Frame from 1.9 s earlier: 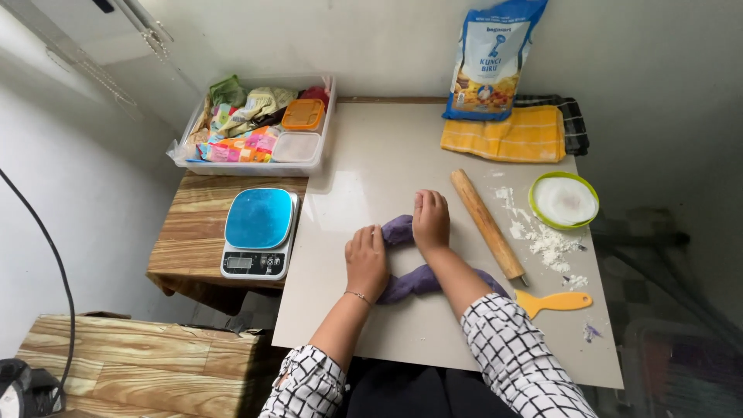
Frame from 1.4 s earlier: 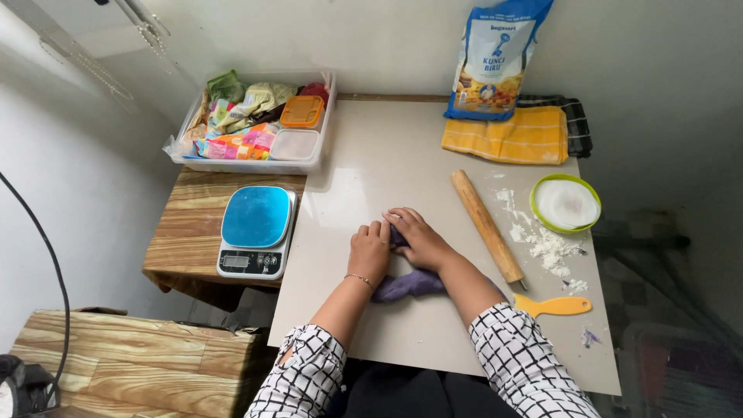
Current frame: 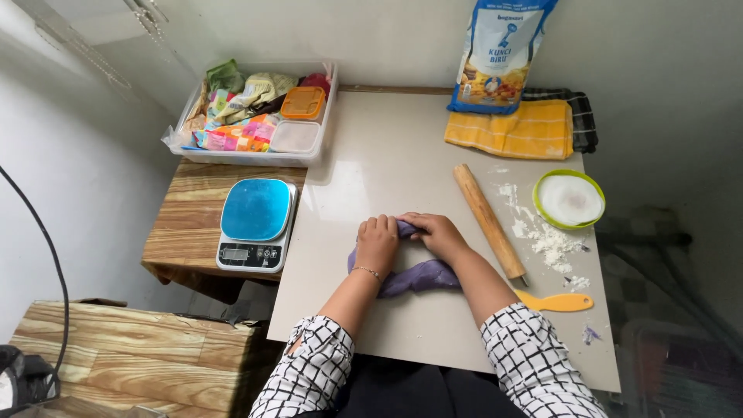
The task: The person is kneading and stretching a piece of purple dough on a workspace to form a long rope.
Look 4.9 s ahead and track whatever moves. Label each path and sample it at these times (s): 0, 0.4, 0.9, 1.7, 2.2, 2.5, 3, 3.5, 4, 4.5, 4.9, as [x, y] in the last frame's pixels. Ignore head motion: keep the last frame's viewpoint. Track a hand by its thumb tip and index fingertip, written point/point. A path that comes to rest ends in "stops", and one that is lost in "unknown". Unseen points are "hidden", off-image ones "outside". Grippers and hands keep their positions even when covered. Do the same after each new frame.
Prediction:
long purple dough rope: [397, 282] [394, 283] [399, 281] [409, 278] [408, 279] [408, 280] [409, 280] [409, 279] [364, 263] [365, 271] [371, 274]
left hand: [390, 232]/[391, 228] [392, 232]/[392, 227] [417, 239]/[413, 219] [422, 227]/[412, 219] [434, 234]/[420, 229] [437, 225]/[424, 229] [434, 230]/[430, 223] [433, 236]/[429, 235] [428, 283]/[413, 246] [421, 299]/[409, 269] [411, 308]/[406, 284]
right hand: [405, 236]/[397, 216] [423, 230]/[403, 216] [429, 206]/[422, 205] [441, 199]/[431, 203] [437, 201]/[431, 211] [440, 202]/[430, 214] [449, 200]/[442, 207] [451, 200]/[443, 208] [436, 266]/[439, 249] [429, 295]/[431, 263] [459, 318]/[466, 275]

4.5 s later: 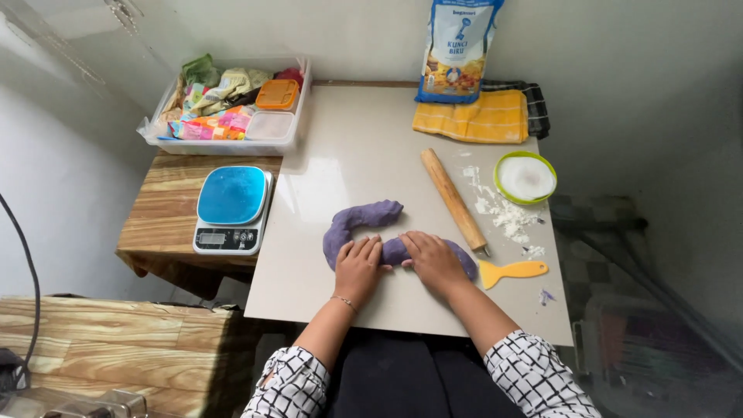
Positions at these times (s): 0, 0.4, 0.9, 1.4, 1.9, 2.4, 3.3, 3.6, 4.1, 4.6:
long purple dough rope: [340, 245] [345, 247] [362, 246] [363, 258] [374, 255] [343, 251] [341, 245] [341, 247] [347, 259] [346, 259]
left hand: [393, 269]/[381, 243] [384, 277]/[379, 255] [379, 262]/[370, 243] [362, 239]/[335, 218] [368, 240]/[359, 217] [390, 258]/[383, 255] [375, 259]/[373, 258] [388, 253]/[383, 252] [428, 278]/[421, 253] [412, 256]/[405, 244]
right hand: [400, 265]/[402, 236] [428, 284]/[433, 243] [422, 252]/[427, 226] [418, 260]/[421, 230] [412, 246]/[416, 224] [388, 242]/[399, 246] [431, 234]/[442, 245] [430, 239]/[441, 252] [447, 237]/[448, 256] [419, 260]/[426, 238]

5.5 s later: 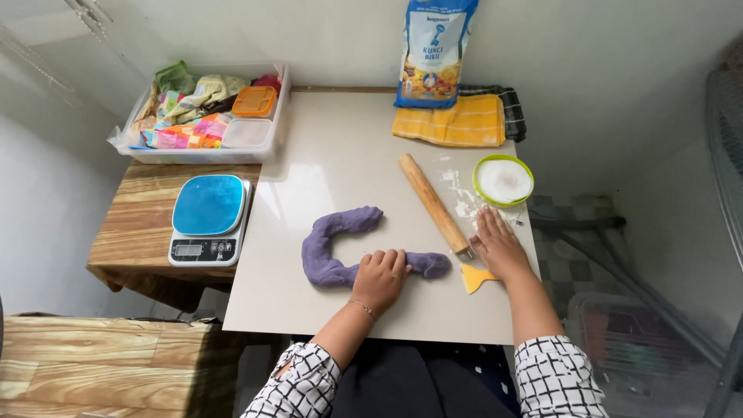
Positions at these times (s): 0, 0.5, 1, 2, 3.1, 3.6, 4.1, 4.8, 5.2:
left hand: [406, 267]/[402, 254] [388, 261]/[390, 255] [389, 262]/[390, 259] [441, 272]/[428, 257] [412, 294]/[403, 274] [413, 290]/[405, 269] [407, 290]/[401, 268] [411, 283]/[405, 270] [411, 284]/[405, 274]
right hand: [471, 237]/[480, 216] [434, 271]/[440, 248] [410, 277]/[411, 252] [446, 264]/[442, 230] [451, 227]/[436, 253] [413, 248]/[420, 241] [399, 251]/[419, 234] [472, 226]/[465, 248] [511, 221]/[502, 248]

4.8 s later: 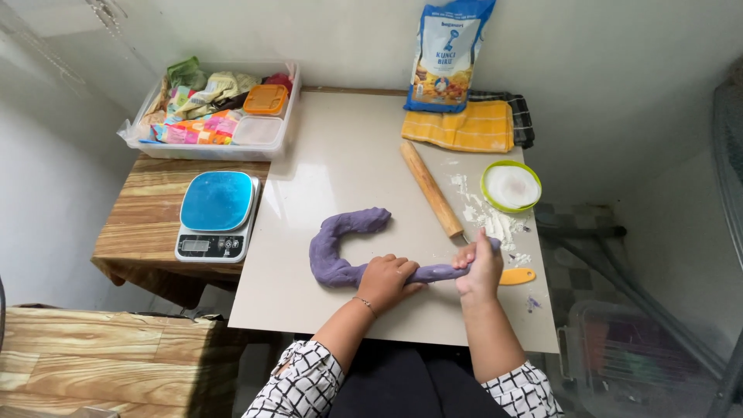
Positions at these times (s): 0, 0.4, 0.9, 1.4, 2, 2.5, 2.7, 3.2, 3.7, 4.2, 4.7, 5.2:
small purple dough piece: hidden hidden [556, 250] [411, 246] [404, 258] [404, 253] [404, 253] [416, 251] [413, 253] [405, 255] [398, 261] [399, 259]
left hand: [420, 284]/[415, 271] [421, 284]/[414, 274] [425, 288]/[408, 273] [410, 251]/[418, 239] [399, 250]/[415, 268] [395, 244]/[405, 252] [397, 249]/[405, 250] [405, 260]/[410, 251] [399, 257]/[408, 257] [386, 252]/[393, 245] [378, 250]/[386, 249] [389, 255]/[393, 254]
right hand: [484, 228]/[476, 250] [522, 225]/[513, 252] [579, 223]/[550, 243] [431, 231]/[412, 239] [395, 246]/[385, 245] [412, 241]/[401, 238] [413, 242]/[403, 235] [437, 239]/[426, 235] [438, 240]/[423, 235] [434, 241]/[418, 236] [424, 247]/[407, 241] [423, 248]/[409, 244]

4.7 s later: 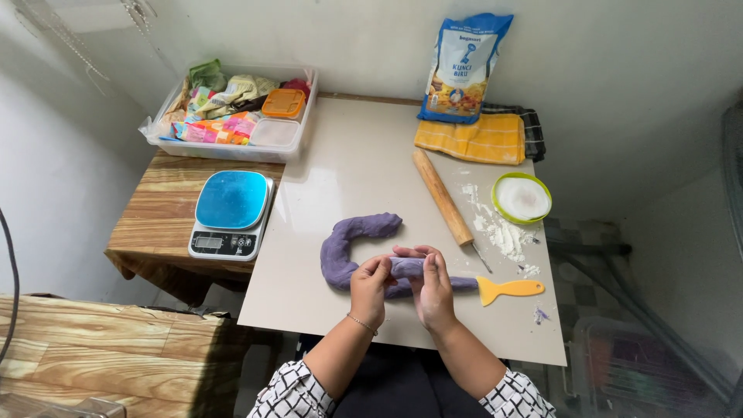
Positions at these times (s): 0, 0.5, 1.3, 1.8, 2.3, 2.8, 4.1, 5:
left hand: [389, 256]/[396, 255] [399, 261]/[403, 260] [382, 256]/[390, 270] [245, 233]/[256, 233] [226, 253]/[195, 259] [235, 244]/[197, 263] [203, 254]/[186, 257] [193, 249]/[191, 248]
right hand: [435, 254]/[418, 248] [434, 256]/[419, 251] [407, 255]/[401, 246] [415, 254]/[410, 243] [418, 249]/[413, 242] [416, 248]/[411, 243] [411, 248]/[405, 244] [410, 247]/[404, 244]

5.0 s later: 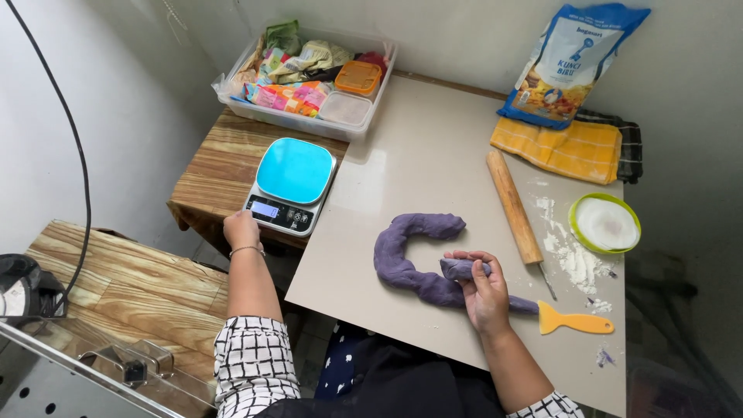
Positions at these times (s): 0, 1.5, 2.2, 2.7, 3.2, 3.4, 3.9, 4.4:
long purple dough rope: [398, 272] [398, 272] [398, 272] [398, 272] [406, 270] [407, 268] [425, 271] [416, 268]
small purple dough piece: [462, 269] [464, 269] [465, 269] [478, 284] hidden hidden hidden [441, 284]
kitchen scale with blue top: [291, 186] [335, 199] [352, 199] stops
left hand: [249, 215]/[247, 213] [290, 233]/[288, 228] [309, 227]/[302, 222] [366, 250]/[357, 243] [409, 276]/[385, 254] [414, 279]/[389, 256] [445, 302]/[417, 270] [447, 297]/[435, 266]
right hand: [481, 260]/[474, 255] [482, 261]/[475, 256] [483, 260]/[477, 255] [469, 264]/[473, 253] [441, 305]/[446, 280] [443, 306]/[450, 289] [466, 305]/[473, 287] [454, 266]/[441, 262]

